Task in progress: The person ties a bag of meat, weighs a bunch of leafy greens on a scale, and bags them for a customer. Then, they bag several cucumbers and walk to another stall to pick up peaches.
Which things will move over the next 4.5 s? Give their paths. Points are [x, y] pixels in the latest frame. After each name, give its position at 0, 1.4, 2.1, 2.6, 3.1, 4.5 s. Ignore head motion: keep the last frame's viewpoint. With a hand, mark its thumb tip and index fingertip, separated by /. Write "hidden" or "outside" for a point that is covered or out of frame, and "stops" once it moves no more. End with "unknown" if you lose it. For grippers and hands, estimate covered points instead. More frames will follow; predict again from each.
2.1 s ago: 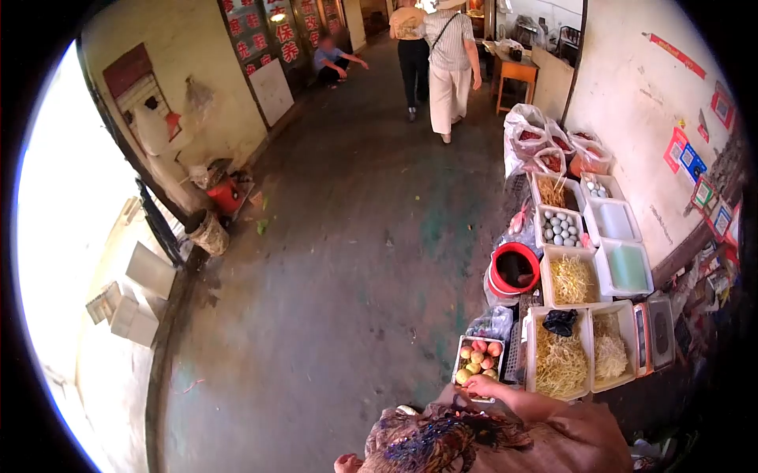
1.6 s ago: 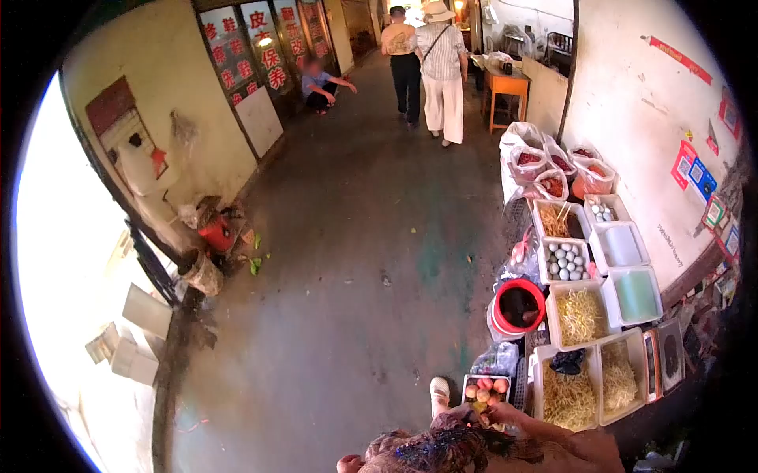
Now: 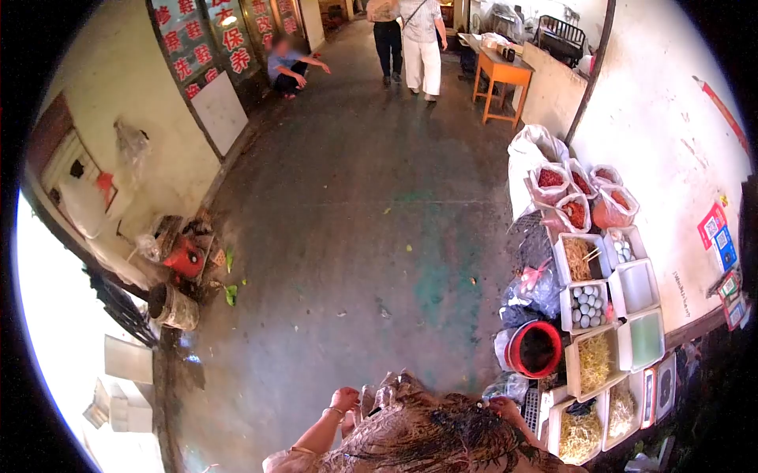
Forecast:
left hand: [358, 394]/[359, 392] [447, 316]/[448, 318] [432, 301]/[429, 302] [445, 306]/[444, 306] stops
right hand: [485, 407]/[487, 403] [527, 341]/[525, 336] [534, 326]/[532, 326] stops

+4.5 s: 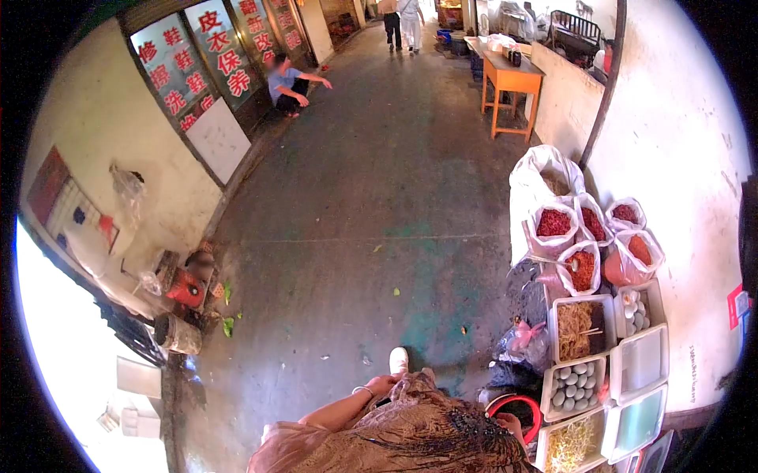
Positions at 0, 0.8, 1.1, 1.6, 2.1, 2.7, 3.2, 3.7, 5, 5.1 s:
left hand: [401, 386]/[401, 381] [400, 385]/[401, 381] [399, 385]/[400, 380] [399, 385]/[400, 380] [399, 386]/[399, 381] [397, 385]/[397, 381] [397, 384]/[397, 382] [396, 374]/[397, 372] [442, 199]/[442, 188] [455, 192]/[454, 181]
right hand: [499, 418]/[498, 412] [495, 420]/[496, 415] [495, 419]/[494, 415] [497, 419]/[498, 414] [494, 420]/[495, 415] [491, 420]/[493, 416] [489, 418]/[489, 415] [487, 417]/[487, 414] [498, 325]/[497, 323] [506, 309]/[506, 307]

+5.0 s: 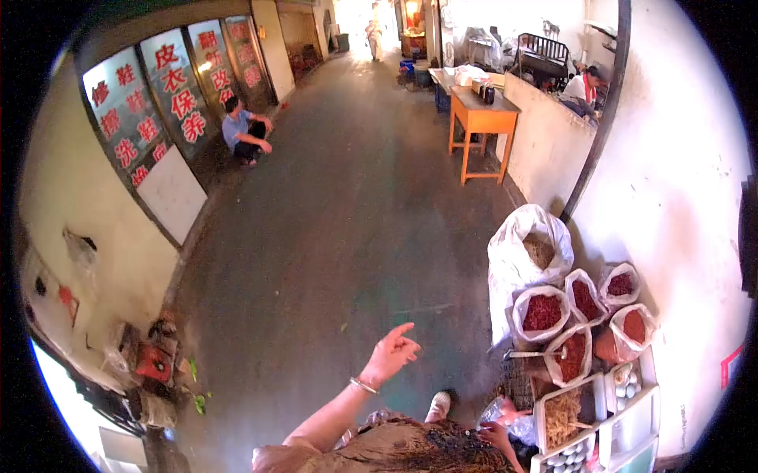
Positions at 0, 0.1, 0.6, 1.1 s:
left hand: [414, 349]/[413, 328] [430, 338]/[428, 317] [459, 250]/[449, 225] [430, 156]/[420, 139]
right hand: [481, 431]/[481, 425] [490, 414]/[489, 408] [497, 357]/[497, 350] [478, 297]/[478, 294]

